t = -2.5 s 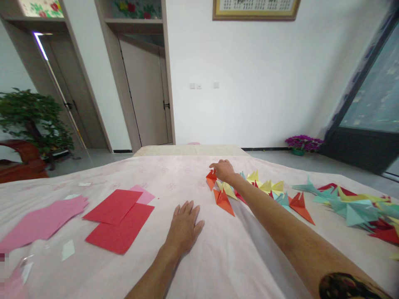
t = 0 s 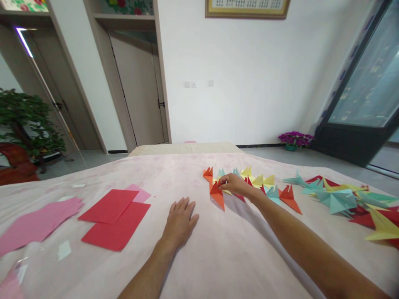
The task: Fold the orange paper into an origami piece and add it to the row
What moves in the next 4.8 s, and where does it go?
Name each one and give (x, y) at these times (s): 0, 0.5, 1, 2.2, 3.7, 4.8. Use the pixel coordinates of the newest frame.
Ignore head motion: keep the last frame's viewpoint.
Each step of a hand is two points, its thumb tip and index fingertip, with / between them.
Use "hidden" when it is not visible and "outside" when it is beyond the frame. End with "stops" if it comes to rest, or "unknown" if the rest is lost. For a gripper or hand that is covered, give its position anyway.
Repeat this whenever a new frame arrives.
orange origami piece: (217, 195) (212, 190) stops
red paper square: (118, 229) (118, 229) (118, 229) (118, 229) (118, 229) (101, 229)
left hand: (197, 214)/(195, 203) (197, 215)/(195, 203) (197, 215)/(195, 204) (193, 216)/(191, 204) (124, 204)/(119, 203) (139, 188)/(139, 188)
right hand: (222, 188)/(219, 190) (217, 180)/(213, 177) (219, 198)/(215, 196) (223, 213)/(220, 216) stops

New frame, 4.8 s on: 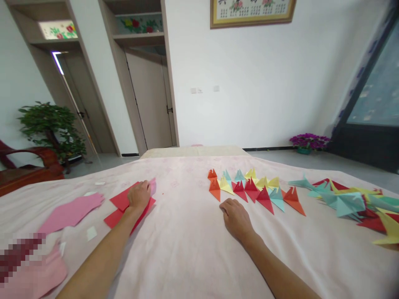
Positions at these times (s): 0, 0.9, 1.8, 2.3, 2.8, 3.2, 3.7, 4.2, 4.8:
pink paper square: (152, 186) (196, 207) (195, 208) (203, 207) (204, 204) (204, 208) stops
red paper square: (120, 218) (124, 227) stops
left hand: (150, 185)/(150, 186) (198, 247)/(203, 214) (188, 232)/(192, 206) (196, 220)/(199, 217) (193, 205)/(189, 211) (194, 209)/(196, 204) stops
right hand: (226, 210)/(221, 211) (213, 219)/(205, 210) (208, 211)/(201, 208) (214, 212)/(218, 218) (215, 201)/(217, 204) (215, 205)/(211, 205) stops

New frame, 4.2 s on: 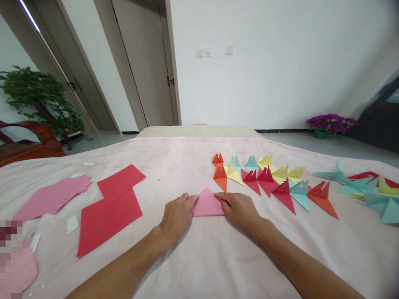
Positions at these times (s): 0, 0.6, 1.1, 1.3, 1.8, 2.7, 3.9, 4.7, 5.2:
left hand: (193, 204)/(199, 199) (191, 204)/(199, 197) (201, 211)/(211, 207) (200, 218)/(213, 209) (187, 228)/(205, 213) (192, 213)/(192, 192) (189, 200)/(189, 199) (195, 217)/(197, 216) (189, 205)/(184, 214)
right hand: (224, 201)/(214, 196) (224, 201)/(214, 197) (222, 200)/(220, 199) (221, 203)/(218, 202) (219, 207)/(219, 198) (227, 207)/(227, 201) (225, 215)/(215, 203) (224, 213)/(226, 217) (221, 199)/(225, 204)

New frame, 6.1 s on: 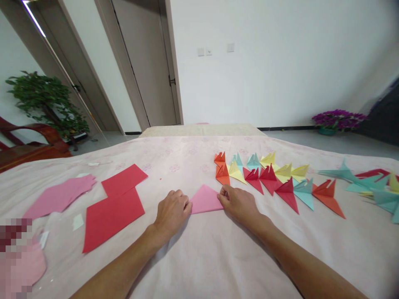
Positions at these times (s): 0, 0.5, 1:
left hand: (189, 201)/(185, 210) (189, 202)/(188, 203) (197, 219)/(208, 211)

